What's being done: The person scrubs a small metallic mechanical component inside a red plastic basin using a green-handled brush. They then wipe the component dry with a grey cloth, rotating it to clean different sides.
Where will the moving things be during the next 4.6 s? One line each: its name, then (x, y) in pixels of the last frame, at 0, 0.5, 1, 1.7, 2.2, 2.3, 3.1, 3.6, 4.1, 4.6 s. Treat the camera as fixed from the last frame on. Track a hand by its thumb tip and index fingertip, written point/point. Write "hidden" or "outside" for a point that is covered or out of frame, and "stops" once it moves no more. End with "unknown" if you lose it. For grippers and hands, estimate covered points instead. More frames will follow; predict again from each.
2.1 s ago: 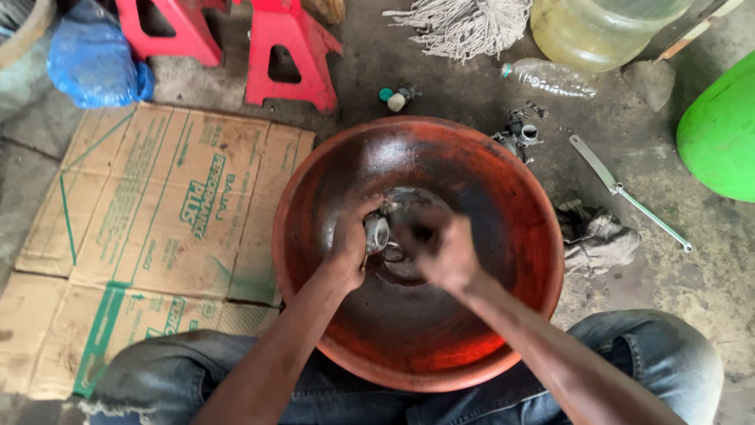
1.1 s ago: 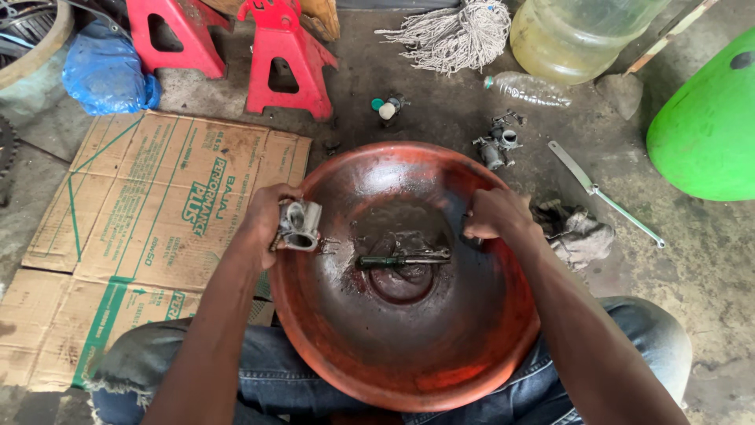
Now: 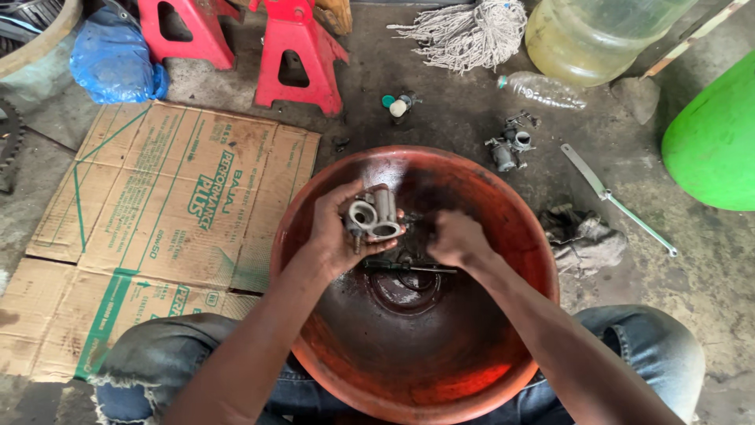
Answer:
silver metal carburetor body: (373, 216) (373, 232) (374, 229) (368, 221) (363, 210) (365, 211) (390, 229) (392, 232) (391, 226) (367, 234)
small dark grey cloth: (426, 229) (406, 223) (409, 216) (433, 215) (427, 215) (429, 211) (405, 199) (401, 206) (415, 202) (418, 211)
left hand: (357, 181)/(386, 193) (367, 197)/(389, 203) (365, 201)/(387, 204) (353, 200)/(370, 206) (344, 195)/(373, 195) (346, 192)/(372, 192) (389, 246)/(399, 203) (384, 256)/(393, 200) (386, 258)/(392, 190) (356, 193)/(380, 206)
right hand: (430, 240)/(424, 223) (405, 220)/(393, 214) (408, 221)/(406, 207) (428, 218)/(431, 208) (413, 218)/(420, 202) (422, 209)/(419, 210) (406, 208)/(412, 205) (403, 215)/(398, 198) (419, 208)/(418, 194) (411, 214)/(405, 209)

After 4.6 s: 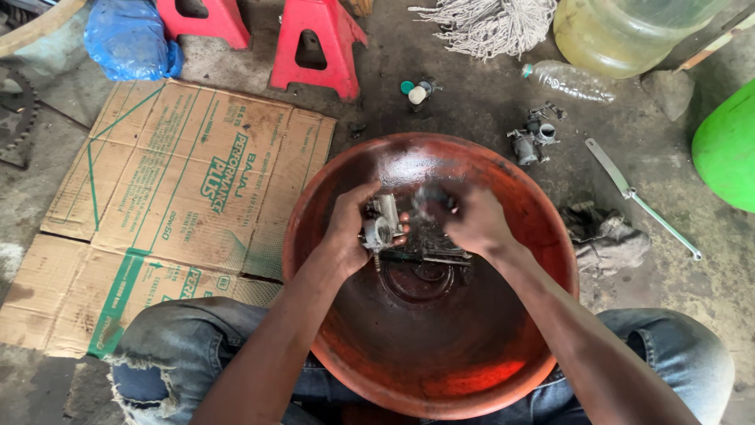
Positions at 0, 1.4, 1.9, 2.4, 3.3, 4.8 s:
silver metal carburetor body: (381, 224) (378, 224) (375, 217) (375, 218) (397, 212) (390, 213)
small dark grey cloth: (434, 203) (422, 209) (404, 220) (402, 230) (436, 218) (444, 203)
left hand: (372, 183)/(396, 197) (370, 176)/(398, 196) (364, 177)/(385, 186) (375, 191)/(387, 187) (383, 189)/(396, 194) (384, 192)/(387, 196)
right hand: (427, 206)/(421, 201) (417, 203)/(408, 192) (396, 238)/(391, 228) (399, 247)/(395, 239) (444, 231)/(440, 208) (447, 207)/(443, 201)

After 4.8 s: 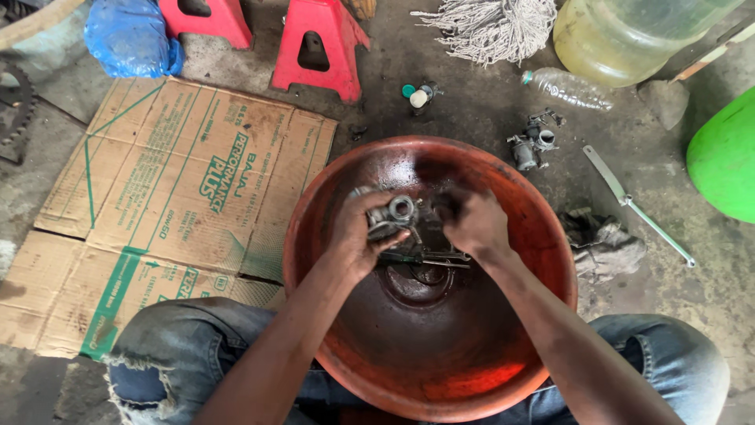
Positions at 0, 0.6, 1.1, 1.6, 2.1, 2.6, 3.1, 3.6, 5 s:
silver metal carburetor body: (392, 217) (388, 228) (386, 231) (383, 226) (381, 225) (379, 220) (388, 226) (382, 229) (386, 222)
small dark grey cloth: (445, 209) (408, 214) (406, 220) (403, 219) (401, 217) (397, 227) (434, 227) (396, 249) (434, 227)
left hand: (387, 197)/(390, 200) (386, 192)/(392, 197) (387, 191)/(390, 211) (377, 185)/(392, 198) stops
right hand: (448, 213)/(444, 207) (406, 220)/(405, 216) (408, 223)/(401, 216) (402, 226)/(400, 208) (398, 221)/(393, 209) (398, 225)/(391, 216) (454, 236)/(444, 218) (414, 254)/(398, 232) (433, 233)/(426, 213)

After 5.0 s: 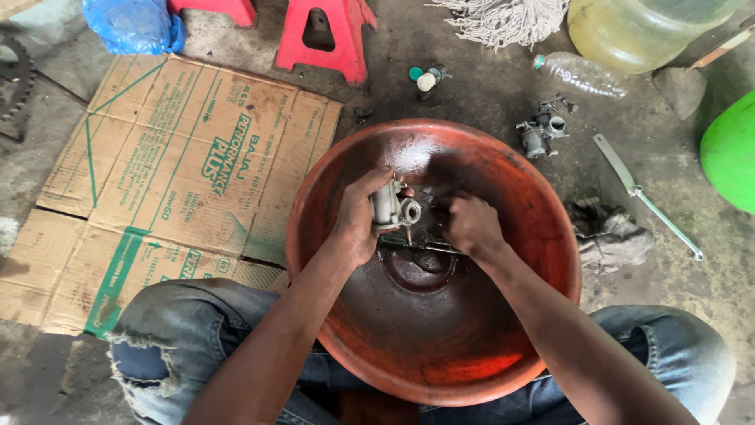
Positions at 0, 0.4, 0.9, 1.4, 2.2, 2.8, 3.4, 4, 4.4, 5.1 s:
silver metal carburetor body: (393, 207) (391, 216) (392, 211) (391, 212) (395, 207) (395, 218) (399, 214) (389, 206) (399, 216) (395, 226)
small dark grey cloth: (441, 213) (407, 222) (412, 221) (407, 227) (442, 219) (412, 216) (419, 201) (454, 196) (422, 222) (411, 225)
left hand: (387, 169)/(396, 178) (394, 174)/(397, 170) (388, 174)/(389, 171) (392, 175)/(394, 170) (389, 172)/(396, 176) (386, 181)/(403, 190) (388, 179)/(406, 190) (389, 166)/(403, 182) (403, 172)/(387, 191) (408, 180)/(385, 192)
right hand: (440, 218)/(433, 197) (425, 232)/(401, 208) (431, 221)/(409, 196) (424, 226)/(399, 213) (450, 229)/(439, 216) (431, 220)/(401, 204) (436, 201)/(412, 187) (452, 195)/(441, 185) (434, 215)/(411, 197) (424, 231)/(403, 219)

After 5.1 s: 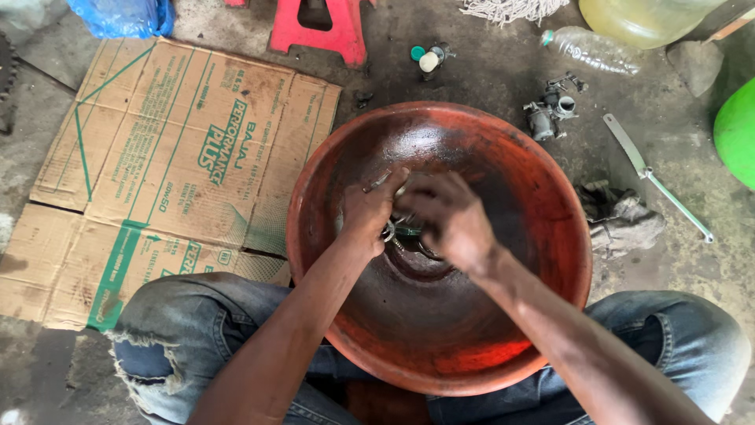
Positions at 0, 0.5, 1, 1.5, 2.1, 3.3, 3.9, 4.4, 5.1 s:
silver metal carburetor body: (394, 215) (393, 217) (395, 212) (390, 212) (393, 199) (403, 185) (406, 184) (407, 186) (408, 196)
small dark grey cloth: (410, 214) (411, 219) (421, 214) (409, 214) (421, 206) (440, 188) (444, 187) (450, 188) (464, 179)
left hand: (406, 168)/(383, 180) (408, 173)/(397, 174) (405, 176)/(384, 186) (405, 173)/(384, 184) (405, 169)/(378, 182) (417, 178)/(412, 168) (422, 181)/(416, 164) (422, 182)/(416, 163) (421, 173)/(410, 170)
right hand: (424, 219)/(401, 207) (424, 221)/(401, 213) (425, 207)/(408, 191) (427, 232)/(405, 213) (432, 218)/(414, 202) (451, 199)/(433, 176) (450, 192)/(439, 168) (457, 193)/(440, 170) (459, 189)/(444, 167)

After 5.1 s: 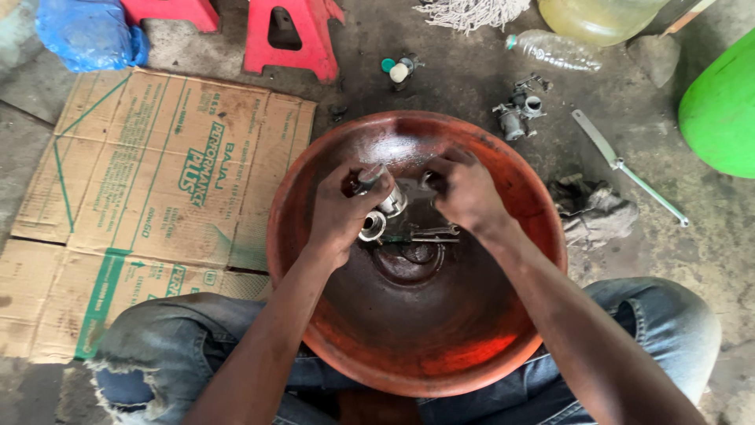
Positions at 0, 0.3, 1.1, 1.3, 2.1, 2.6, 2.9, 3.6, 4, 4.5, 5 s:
silver metal carburetor body: (380, 204) (370, 207) (374, 209) (377, 215) (370, 203) (351, 198) (351, 189) (369, 198) stops
small dark grey cloth: (433, 184) (420, 202) (396, 207) (389, 213) (415, 207) (415, 207) (415, 207) hidden hidden hidden hidden
green-handled screwdriver-like brush tool: (405, 238) (405, 238) (405, 238) (405, 238) (405, 245) (407, 237) (461, 158) (436, 168) (448, 164) (440, 164) (438, 170)
left hand: (390, 181)/(381, 179) (361, 166)/(365, 174) (367, 166)/(375, 170) (370, 166)/(378, 168) (359, 175)/(372, 156) (342, 188)/(349, 161) (333, 183)/(345, 159) (350, 191)/(358, 170) stops
right hand: (432, 194)/(415, 173) (428, 204)/(409, 191) (413, 201)/(391, 177) (408, 214)/(385, 190) (425, 245)/(422, 242) (431, 246)/(413, 230) (433, 183)/(435, 166) (409, 183)/(413, 175) (409, 180)/(416, 171) (409, 188)/(414, 177) (416, 192)/(413, 184)

